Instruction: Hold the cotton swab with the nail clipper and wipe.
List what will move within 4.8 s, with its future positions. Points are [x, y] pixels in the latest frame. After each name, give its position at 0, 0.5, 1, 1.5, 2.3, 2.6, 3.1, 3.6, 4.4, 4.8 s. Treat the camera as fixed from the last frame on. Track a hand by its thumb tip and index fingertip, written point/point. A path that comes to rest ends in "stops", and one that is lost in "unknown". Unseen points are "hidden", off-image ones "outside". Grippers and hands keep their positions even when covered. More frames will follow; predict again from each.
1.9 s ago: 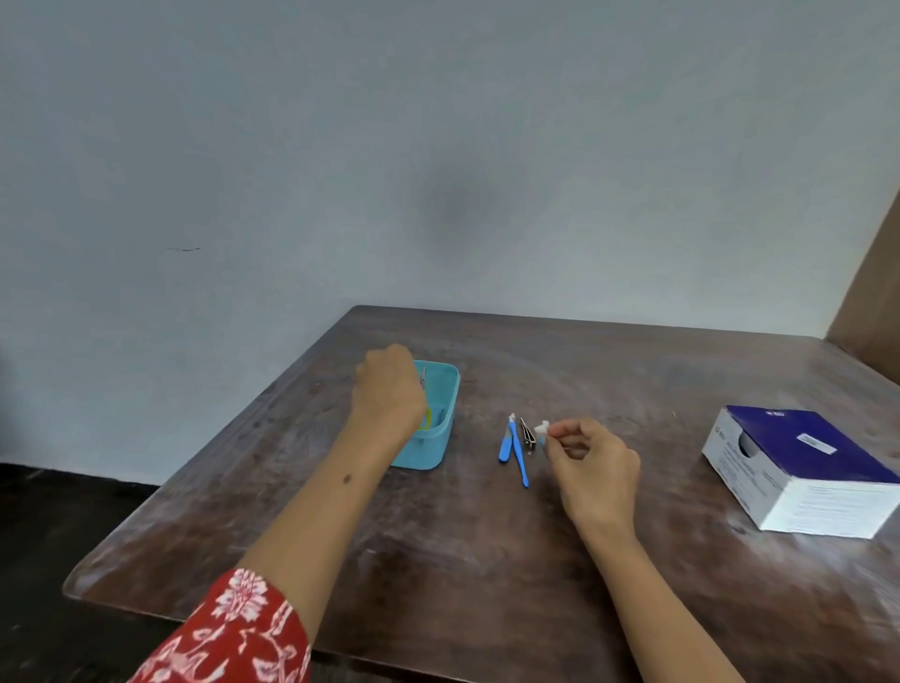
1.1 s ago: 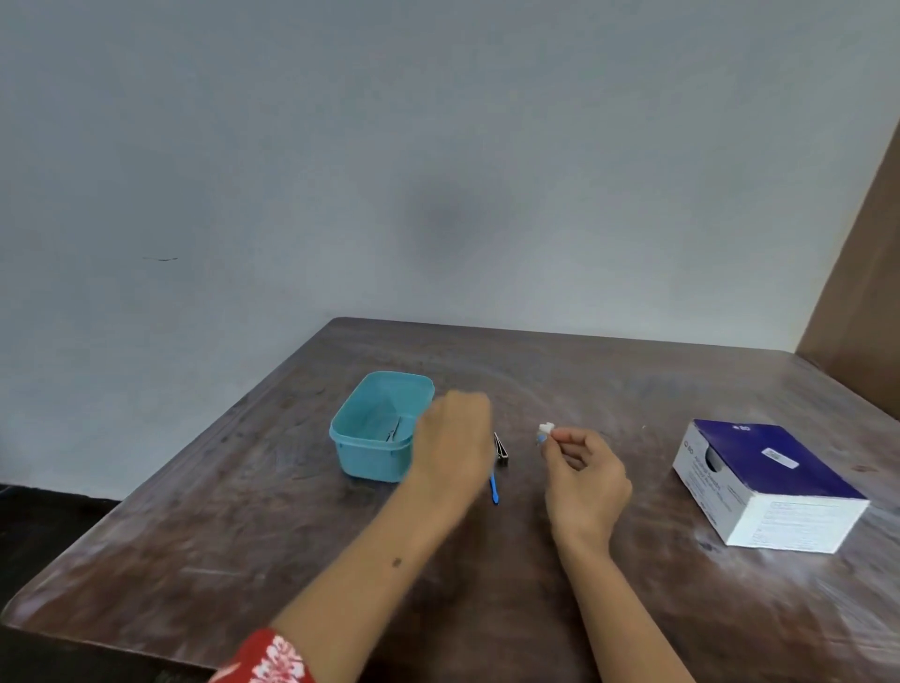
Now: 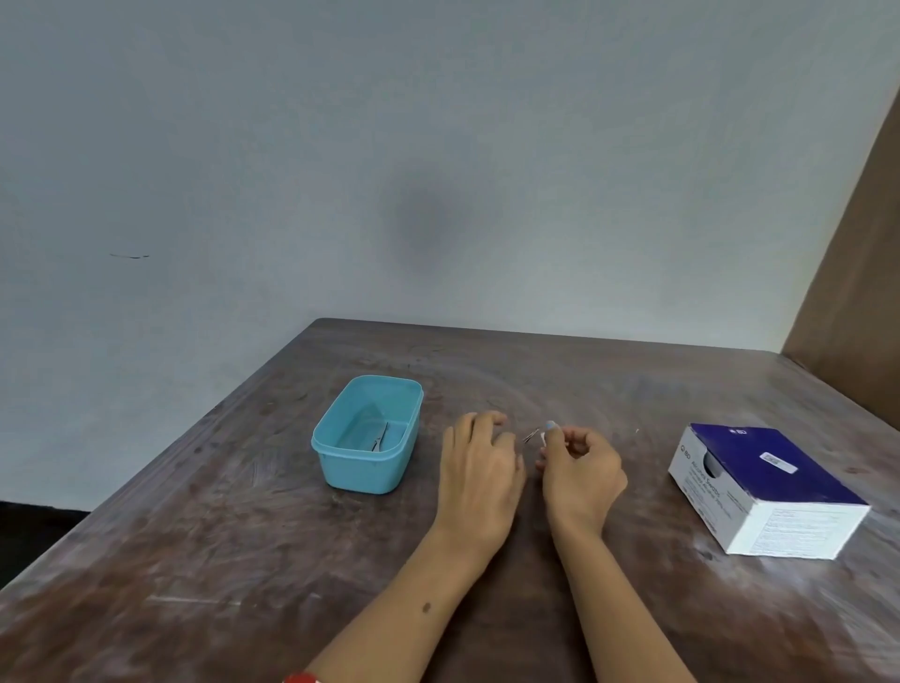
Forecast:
white cotton swab pad: [548, 430] [520, 424] [500, 429] [503, 429] [512, 422] [503, 427] [515, 419] [503, 427] [509, 422] [518, 415]
metal nail clipper: [532, 437] [512, 436] [504, 419] [508, 419] [505, 445] [506, 422] [509, 443] [505, 420] [512, 415] [507, 440]
left hand: [518, 473]/[515, 463] [505, 443]/[503, 427] [497, 444]/[501, 427] [503, 451]/[510, 437] [509, 452]/[516, 440] [499, 449]/[507, 433] [506, 456]/[514, 438] [500, 451]/[506, 437] stops
right hand: [552, 421]/[548, 433] [526, 423]/[540, 420] [506, 437]/[525, 419] [509, 437]/[532, 414] [510, 429]/[513, 419] [505, 435]/[508, 425] [514, 430]/[514, 418] [505, 437]/[504, 424] [507, 433]/[507, 418] [514, 424]/[515, 412]

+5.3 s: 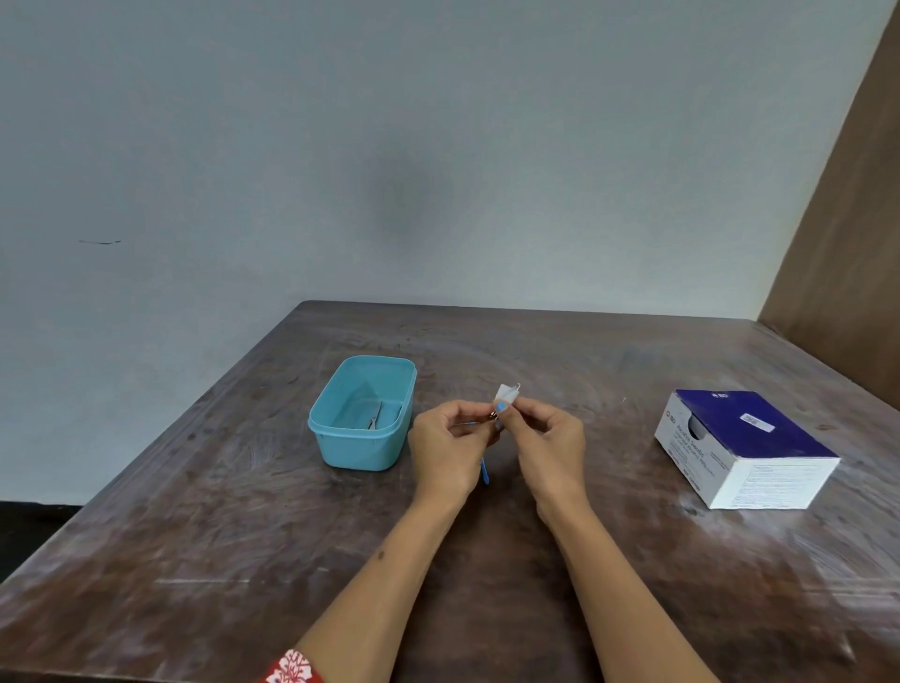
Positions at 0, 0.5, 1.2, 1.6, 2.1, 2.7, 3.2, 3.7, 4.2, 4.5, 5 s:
white cotton swab pad: [506, 396] [517, 390] [517, 392] [523, 387] [517, 401] [520, 398] [514, 392] [502, 397] [509, 395] [512, 396] [517, 398]
left hand: [499, 423]/[497, 409] [499, 421]/[498, 404] [523, 428]/[511, 410] [508, 417]/[491, 384] [498, 405]/[487, 397] [504, 414]/[503, 414] [501, 420]/[502, 410] [495, 416]/[498, 405] [502, 424]/[504, 409] [505, 428]/[507, 413] [507, 428]/[508, 416]
right hand: [500, 403]/[500, 393] [508, 394]/[508, 391] [513, 395]/[507, 397] [525, 397]/[517, 384] [523, 411]/[513, 395] [512, 396]/[509, 396] [518, 403]/[516, 379] [500, 410]/[510, 389] [502, 407]/[505, 393] [502, 403]/[504, 396] [508, 403]/[513, 395]

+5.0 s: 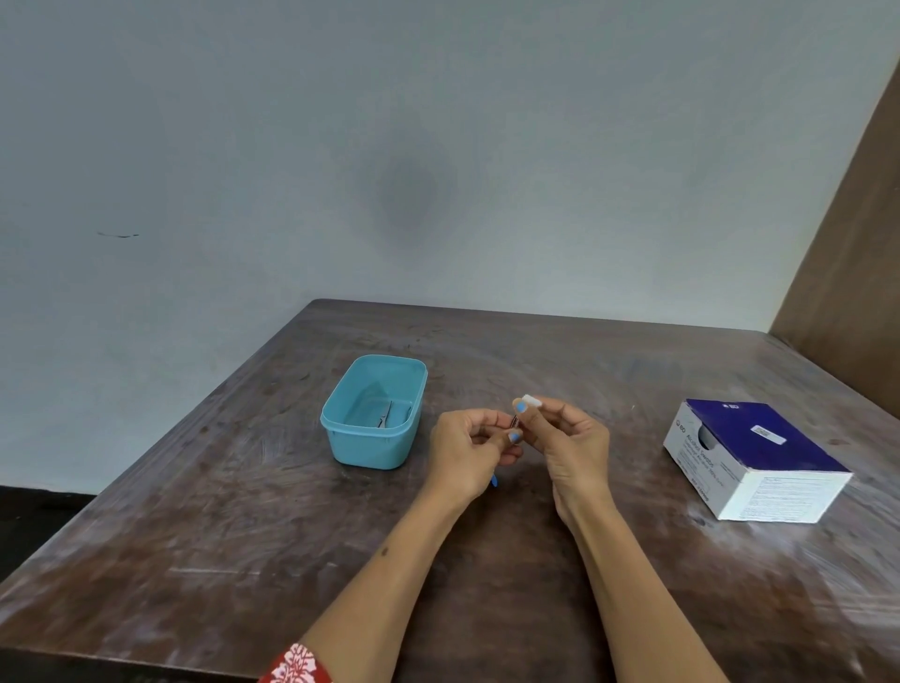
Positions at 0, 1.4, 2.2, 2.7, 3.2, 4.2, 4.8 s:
white cotton swab pad: [527, 403] [539, 403] [515, 401] [510, 407] [520, 402] [506, 415] hidden
metal nail clipper: [516, 423] [516, 408] [509, 415] [505, 410] [515, 418] [508, 400] [493, 397]
left hand: [516, 432]/[518, 420] [514, 428]/[511, 416] [511, 434]/[514, 423] [507, 430]/[508, 418] [515, 440]/[515, 421] [508, 437]/[511, 411] [503, 408]/[504, 402]
right hand: [518, 407]/[524, 400] [538, 405]/[541, 393] [517, 409]/[521, 399] [514, 414]/[516, 398] [525, 410]/[526, 396] [516, 421]/[509, 408] [503, 427]/[503, 411]

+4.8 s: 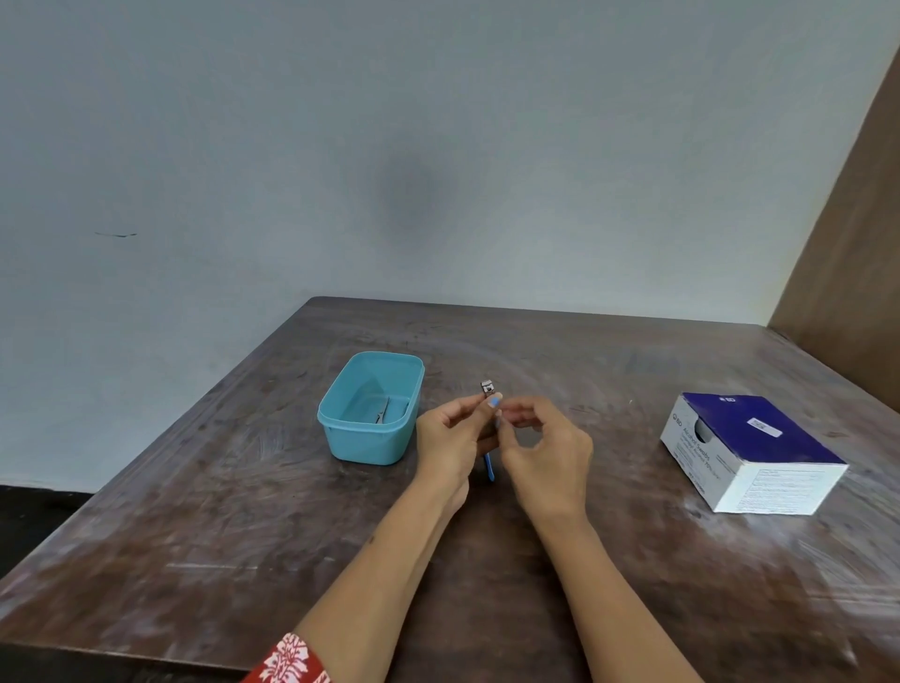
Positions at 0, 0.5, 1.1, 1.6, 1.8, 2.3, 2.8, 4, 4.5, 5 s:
metal nail clipper: [489, 391] [489, 390] [484, 386] [480, 385] [502, 402] [501, 413] [507, 413] [505, 412] [511, 407] [504, 400]
left hand: [500, 402]/[500, 396] [495, 399]/[497, 393] [490, 397]/[492, 389] [488, 396]/[490, 391] [503, 413]/[503, 395] [495, 411]/[502, 408] [498, 415]/[501, 426] [507, 428]/[513, 407] [516, 433]/[519, 404] [513, 428]/[507, 397]
right hand: [499, 421]/[499, 406] [492, 421]/[514, 398] [494, 414]/[517, 394] [531, 416]/[517, 396] [523, 405]/[521, 386] [519, 408]/[517, 388] [524, 405]/[531, 396] [523, 409]/[532, 395] [527, 410]/[526, 390] [518, 413]/[522, 398]

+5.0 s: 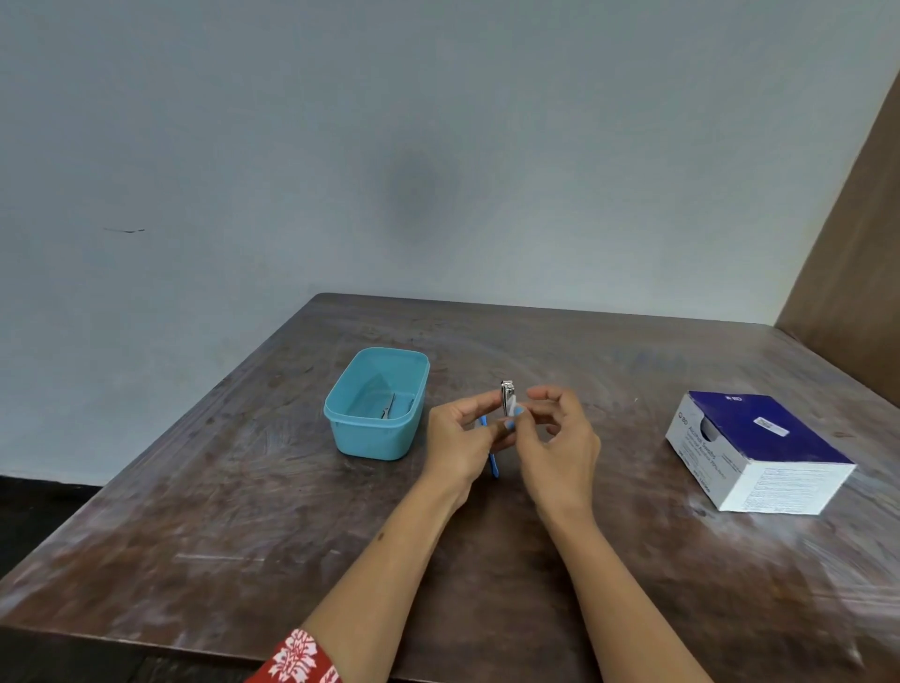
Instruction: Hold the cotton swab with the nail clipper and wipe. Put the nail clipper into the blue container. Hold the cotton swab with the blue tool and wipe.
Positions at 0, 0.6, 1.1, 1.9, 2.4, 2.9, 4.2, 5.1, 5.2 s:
white cotton swab pad: [516, 410] hidden hidden [518, 413] [530, 409] [547, 408] [523, 398] [516, 394] [513, 399]
metal nail clipper: [509, 397] [512, 398] [508, 396] [440, 405] [401, 410] stops
slim blue manicure tool: [494, 462] [494, 462] [494, 462] [494, 462] [513, 435] [528, 415] [534, 393] [528, 395] [524, 394]
left hand: [519, 425]/[513, 394] [516, 419]/[518, 394] [510, 403]/[506, 381] [394, 396]/[380, 383] [480, 421]/[475, 416] [483, 443]/[488, 434] [511, 445]/[528, 420] [520, 442]/[527, 417] [518, 439]/[524, 416]
right hand: [524, 410]/[528, 395] [510, 412]/[520, 396] [501, 416]/[520, 403] [529, 422]/[520, 414] [547, 422]/[530, 406] [555, 412]/[567, 402] [532, 402]/[560, 385] [523, 396]/[516, 396] [519, 401]/[515, 393]

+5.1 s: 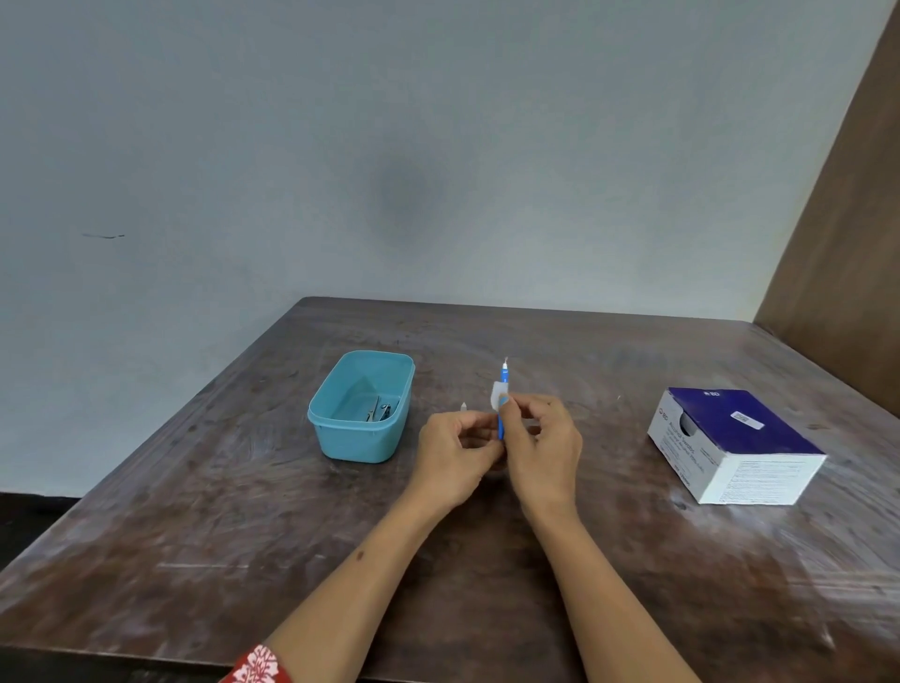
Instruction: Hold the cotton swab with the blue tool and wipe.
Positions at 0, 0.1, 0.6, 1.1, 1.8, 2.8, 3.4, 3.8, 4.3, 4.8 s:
white cotton swab pad: [499, 394] [496, 399] [500, 397] [516, 395] [521, 393] [522, 393] [505, 400] [506, 396] [490, 401] [494, 397]
slim blue manicure tool: [503, 394] [499, 394] [504, 401] [516, 415] [519, 431] [516, 433] [507, 400] [508, 398] [493, 383] [490, 381]
left hand: [503, 442]/[511, 416] [502, 439]/[507, 416] [502, 447]/[513, 424] [511, 463]/[519, 440] [515, 469]/[523, 450] [513, 464]/[519, 448] [498, 444]/[505, 433] [504, 443]/[510, 435] [489, 430]/[497, 417] [477, 397]/[476, 378]
right hand: [506, 397]/[499, 396] [502, 401]/[499, 393] [504, 395]/[505, 388] [519, 387]/[516, 391] [524, 389]/[519, 394] [525, 388]/[520, 393] [506, 394]/[500, 399] [505, 388]/[502, 393] [489, 400]/[489, 399] [491, 401]/[490, 398]

